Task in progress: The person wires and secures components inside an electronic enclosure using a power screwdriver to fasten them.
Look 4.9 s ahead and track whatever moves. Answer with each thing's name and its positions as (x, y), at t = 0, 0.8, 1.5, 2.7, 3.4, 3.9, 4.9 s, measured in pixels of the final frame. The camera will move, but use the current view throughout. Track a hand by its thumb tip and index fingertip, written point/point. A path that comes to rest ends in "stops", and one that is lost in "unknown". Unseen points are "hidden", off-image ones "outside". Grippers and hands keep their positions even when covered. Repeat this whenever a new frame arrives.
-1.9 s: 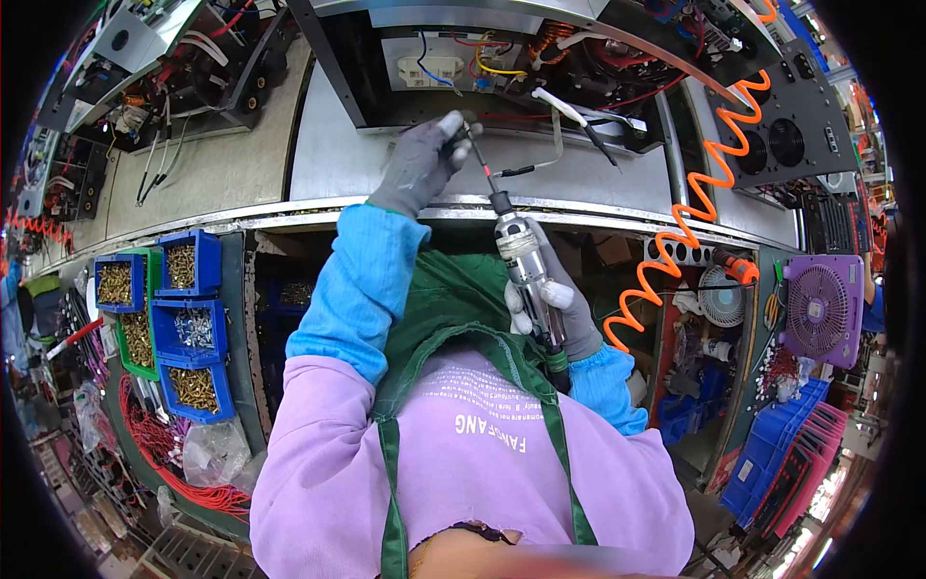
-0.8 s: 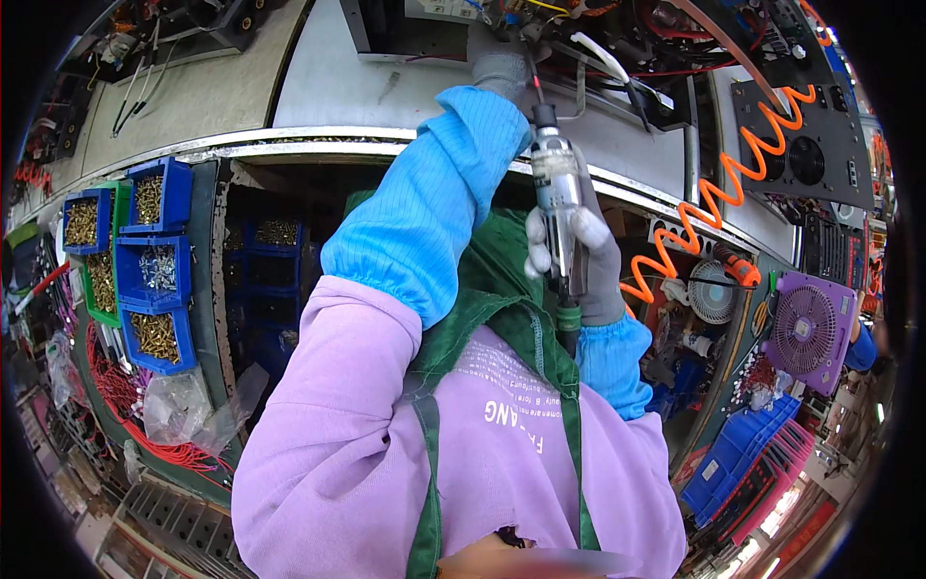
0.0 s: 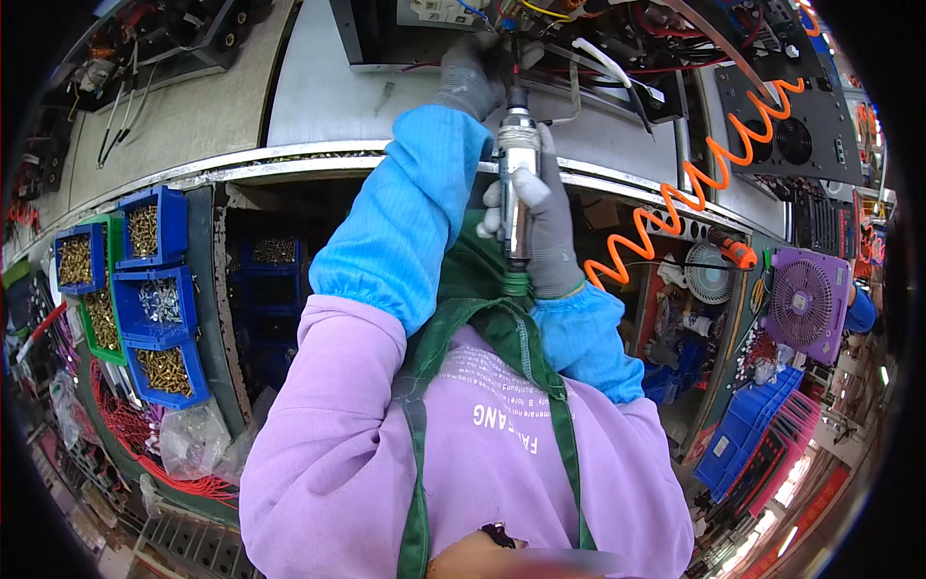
silver pneumatic screwdriver: (518, 177) (511, 180) (523, 183) (502, 186) (503, 185) (503, 185) (557, 181)
orange coiled air hose: (697, 181) (705, 171) (715, 169) (703, 171) (704, 171) (704, 170) (719, 163)
left hand: (507, 44)/(507, 29) (513, 64)/(530, 98) (536, 86)/(536, 103) (529, 119)/(528, 136) (528, 121)/(527, 133) (529, 123)/(526, 133) (568, 109)/(562, 123)
right hand: (522, 175)/(537, 134) (547, 154)/(493, 157) (541, 179)/(498, 195) (508, 164)/(494, 158) (508, 161)/(490, 160) (509, 160)/(491, 161) (603, 162)/(553, 157)

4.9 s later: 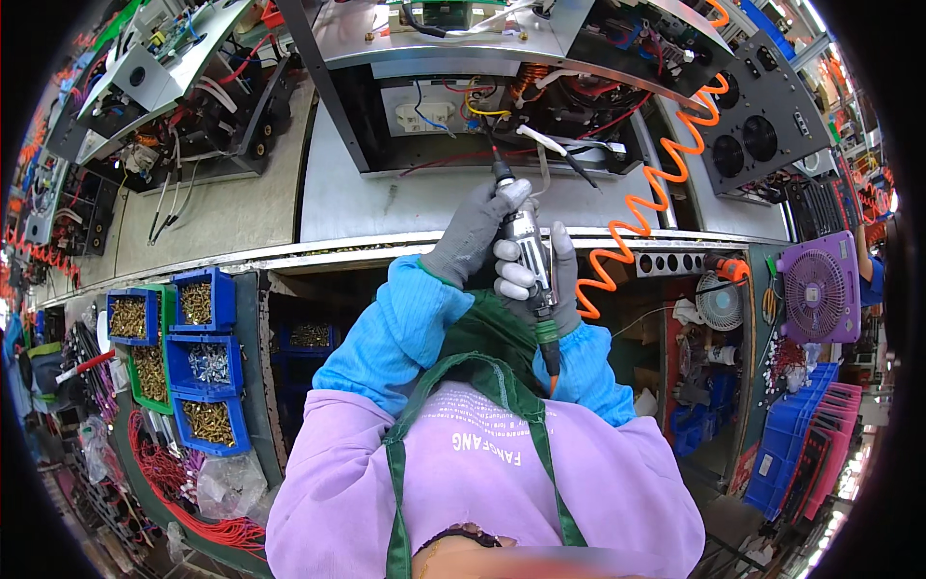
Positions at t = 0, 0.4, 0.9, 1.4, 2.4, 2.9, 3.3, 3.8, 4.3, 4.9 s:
silver pneumatic screwdriver: (527, 246) (527, 235) (516, 239) (506, 240) (494, 242) (495, 241) (496, 241) (496, 239) (509, 251) (571, 194)
orange coiled air hose: (658, 188) (657, 178) (659, 187) (655, 192) (648, 188) (651, 187) (651, 187) (650, 185) (661, 194) (693, 176)
left hand: (523, 185)/(526, 197) (513, 164)/(526, 189) (502, 164)/(518, 188) (500, 169)/(511, 189) (493, 168)/(506, 188) (494, 168)/(509, 189) (492, 168)/(507, 188) (492, 168)/(506, 187) (498, 191)/(516, 209) (511, 214)/(521, 220)
right hand: (561, 221)/(517, 228) (554, 212)/(509, 209) (529, 220)/(498, 218) (536, 224)/(493, 234) (503, 228)/(480, 246) (500, 232)/(481, 245) (499, 233)/(482, 247) (499, 233)/(482, 247) (532, 242)/(494, 262) (579, 217)/(580, 189)

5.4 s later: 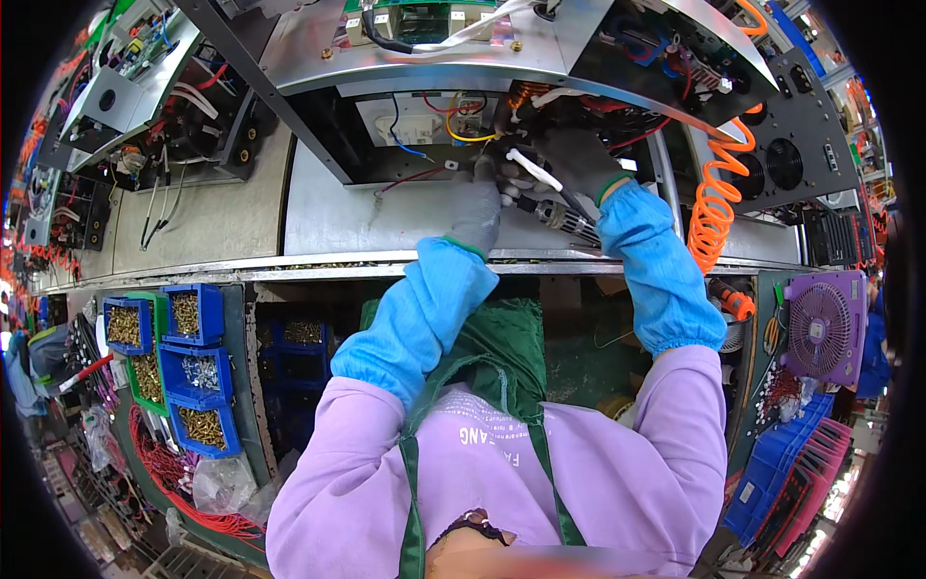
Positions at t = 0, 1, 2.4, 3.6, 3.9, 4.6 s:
black cable with short white sleeve: (544, 177) (544, 177) (580, 156) hidden hidden hidden
left hand: (485, 159)/(496, 170) (467, 150)/(473, 146) (448, 157)/(431, 154) (190, 460)/(185, 462) (136, 430)/(131, 425) (142, 307)/(129, 301)
right hand: (545, 168)/(540, 148) (491, 169)/(503, 161) (556, 145)/(549, 139) (504, 217)/(507, 206) (507, 220)/(509, 210) (510, 219)/(513, 212)

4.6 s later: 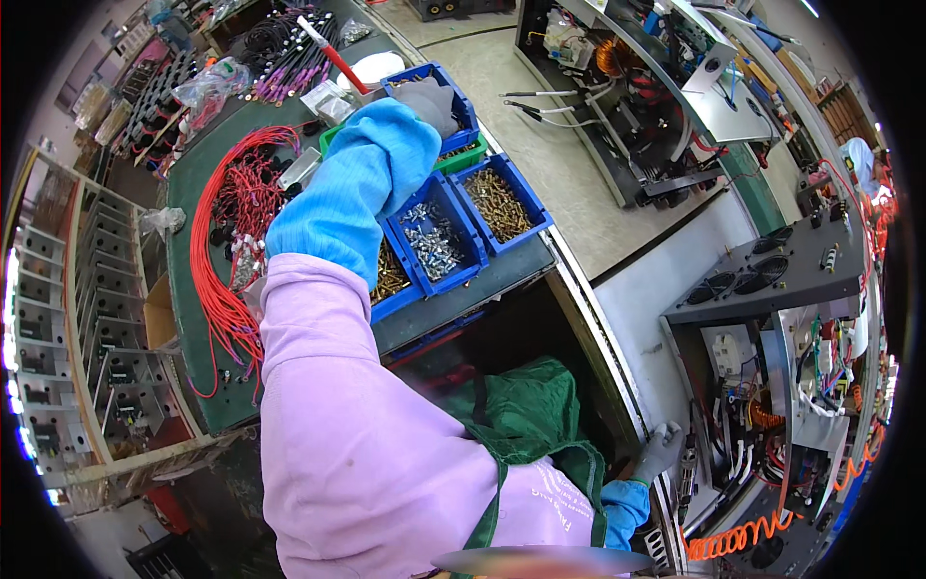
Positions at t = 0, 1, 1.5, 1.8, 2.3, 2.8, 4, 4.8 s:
few brass screws: hidden (400, 91) hidden hidden hidden hidden (681, 399) (681, 399)
left hand: (449, 121)/(439, 96) (395, 70)/(404, 66) (491, 107)/(500, 107) (637, 342)/(643, 344) (651, 394)/(661, 396) (643, 407)/(667, 382) (709, 469)/(711, 466) (700, 474)/(710, 473)
right hand: (662, 427)/(666, 424) (658, 425)/(664, 420) (658, 424)/(664, 421) (656, 422)/(662, 418) (653, 426)/(661, 422) (681, 447)/(690, 441) (748, 442)/(737, 434) (743, 442)/(750, 424)

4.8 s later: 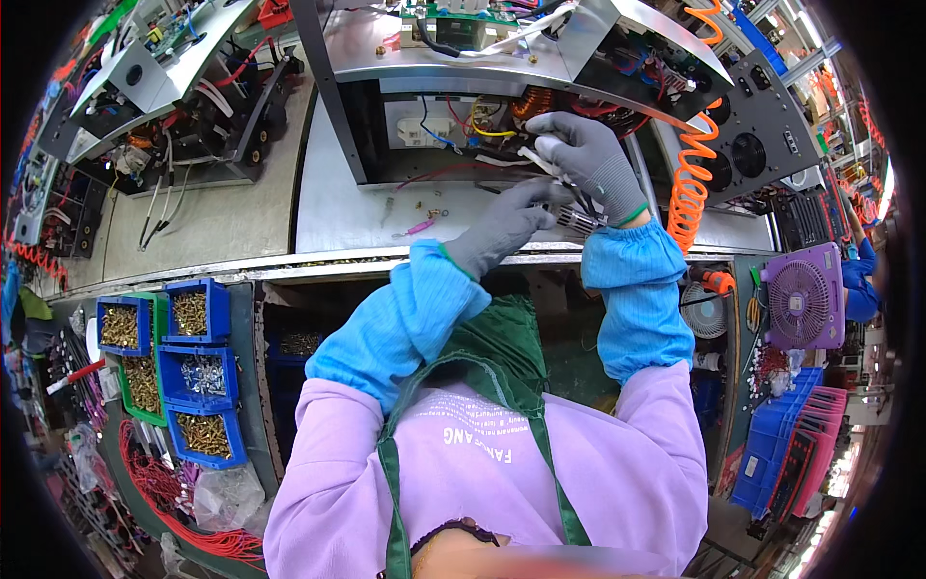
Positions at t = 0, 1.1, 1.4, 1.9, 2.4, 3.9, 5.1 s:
black cable with short white sleeve: (551, 169) (478, 141) (487, 139) (453, 137) (480, 110) (467, 116) (467, 116)
left hand: (556, 219)/(569, 203) (471, 118)/(464, 122) (463, 142)/(457, 131) (426, 128)/(427, 136) (449, 143)/(445, 133) (391, 202)/(396, 194) (382, 224)/(381, 215)
right hand: (543, 151)/(534, 130) (493, 160)/(484, 140) (499, 148)/(499, 135) (467, 119)/(483, 107) (480, 105)/(493, 103) (571, 232)/(578, 207) (463, 214)/(472, 206)

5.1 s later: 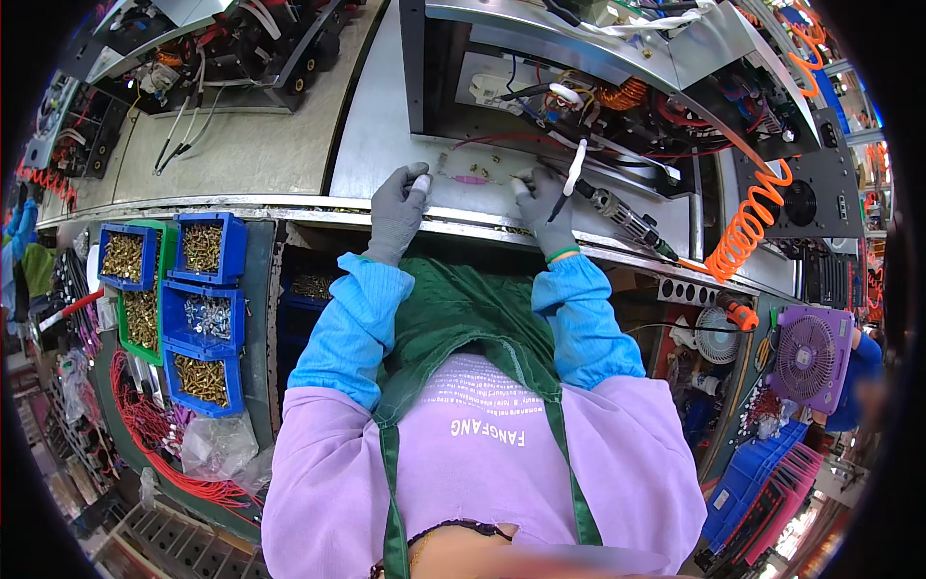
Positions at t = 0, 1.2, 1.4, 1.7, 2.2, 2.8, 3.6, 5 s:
long white-sleeved cable with black tip: (574, 171) (574, 171) (574, 171) (574, 171) (574, 171) (574, 171) (574, 171) (635, 166)
small purple sleeved component: (469, 179) (460, 220) (459, 206) (457, 209) (456, 235) (465, 220) (464, 211) (519, 117)
left hand: (427, 180)/(427, 170) (462, 204)/(461, 201) (426, 189)/(440, 187) (438, 202)/(442, 207) (442, 244)/(436, 233) (451, 204)/(455, 203) (461, 209)/(455, 192) (522, 91)/(514, 91)
right hand: (514, 185)/(524, 179) (470, 225)/(474, 205) (480, 217)/(476, 206) (482, 205)/(475, 205) (468, 235)/(472, 231) (527, 199)/(522, 186) (473, 198)/(473, 192) (559, 111)/(569, 99)

